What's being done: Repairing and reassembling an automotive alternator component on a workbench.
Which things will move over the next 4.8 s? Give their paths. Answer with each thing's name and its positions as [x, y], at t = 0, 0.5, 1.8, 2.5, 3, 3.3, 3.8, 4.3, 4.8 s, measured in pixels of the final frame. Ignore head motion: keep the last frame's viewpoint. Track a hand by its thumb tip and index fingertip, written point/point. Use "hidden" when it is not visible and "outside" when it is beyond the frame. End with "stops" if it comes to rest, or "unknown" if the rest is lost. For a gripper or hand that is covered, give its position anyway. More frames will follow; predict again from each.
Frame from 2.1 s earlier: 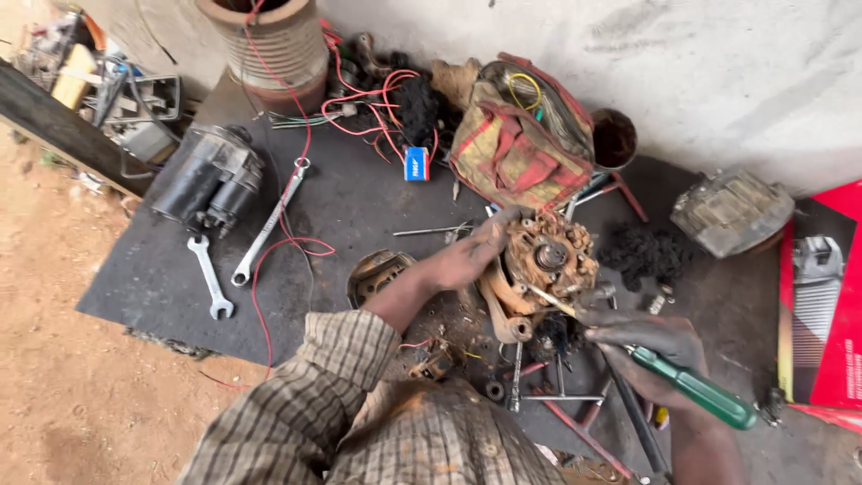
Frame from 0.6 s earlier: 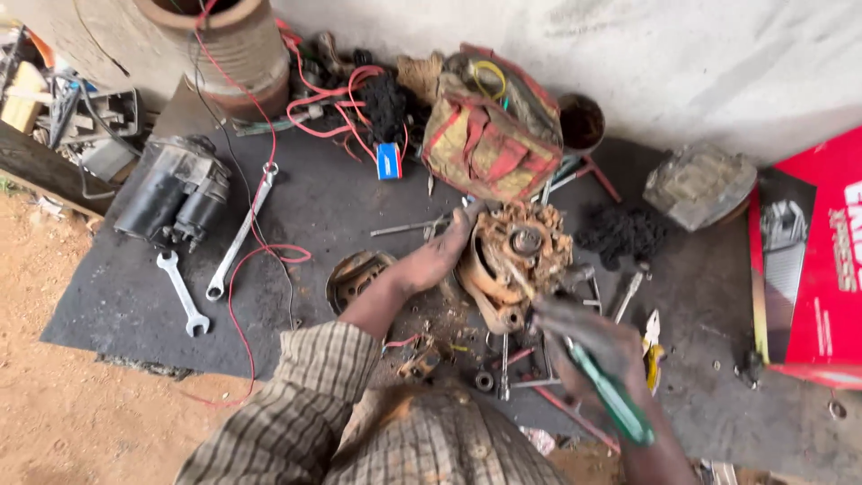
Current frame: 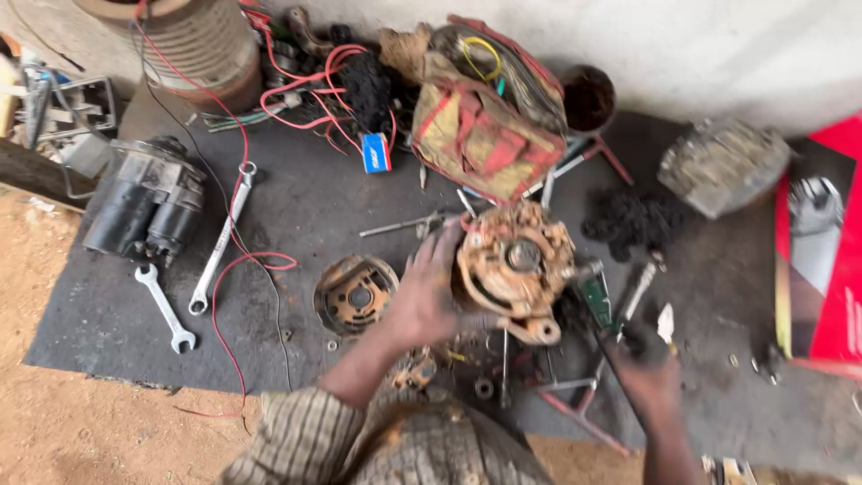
rusty alternator: [515, 267] [507, 277] [523, 271] [527, 293] [519, 285] [523, 291] [512, 266] [520, 265] [522, 269]
green-handled screwdriver: [593, 294] [627, 303] stops
left hand: [503, 325]/[459, 214] [496, 324]/[452, 223] [462, 261]/[447, 229] [490, 280]/[499, 259] [488, 317]/[494, 298] [470, 321]/[485, 307] [547, 218]/[507, 178] [525, 196]/[501, 201] [510, 213]/[501, 191]
right hand: [607, 338]/[627, 327] [576, 285]/[579, 276] [608, 324]/[615, 313] [575, 357]/[577, 338] [639, 304]/[625, 287] [568, 215]/[560, 202] [567, 192]/[548, 192] [567, 204]/[555, 200] [599, 226]/[568, 211]

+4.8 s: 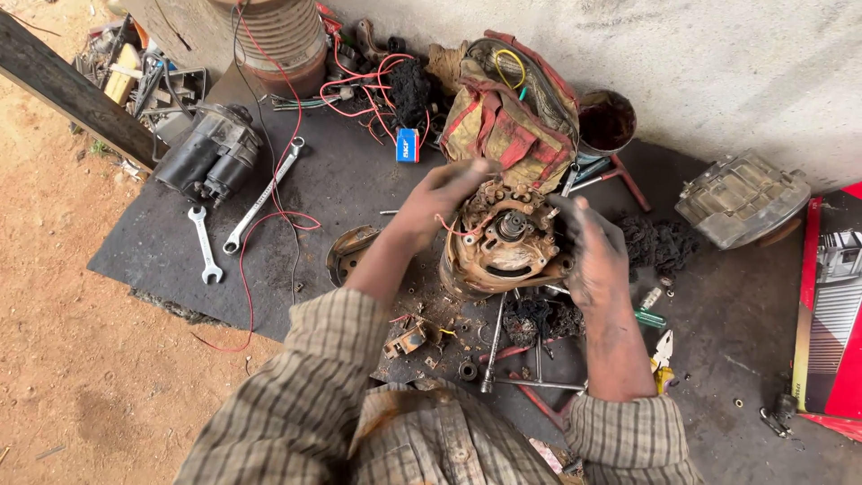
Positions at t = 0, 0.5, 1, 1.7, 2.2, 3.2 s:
left hand: [493, 179]/[495, 167] [460, 187]/[485, 183] [439, 231]/[440, 204] [497, 285]/[477, 222] [490, 282]/[479, 225] [496, 282]/[478, 230]
right hand: [576, 206]/[555, 199] [561, 248]/[563, 240] [520, 335]/[508, 322] [514, 291]/[547, 233] [519, 270]/[543, 235] [550, 237]/[548, 228]

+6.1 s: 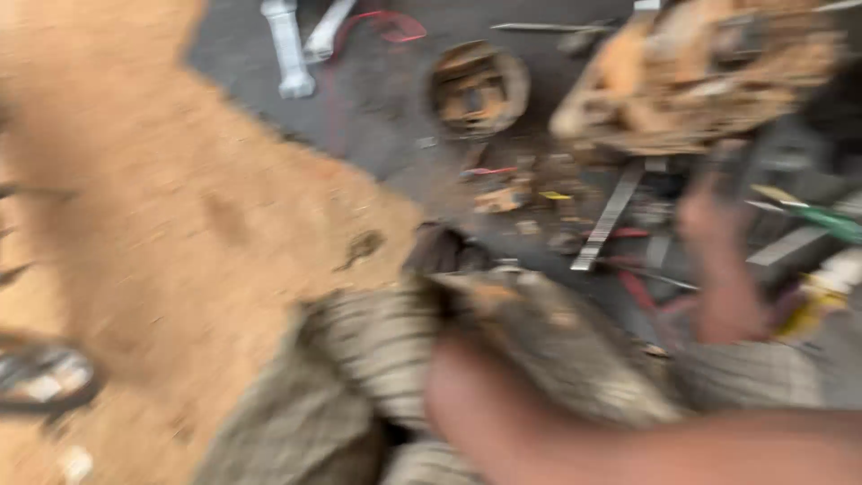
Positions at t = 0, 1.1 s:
green-handled screwdriver: [801, 212] [797, 169]
left hand: outside [516, 251]/[499, 244]
right hand: [654, 144]/[684, 134] [859, 168]/[861, 159]

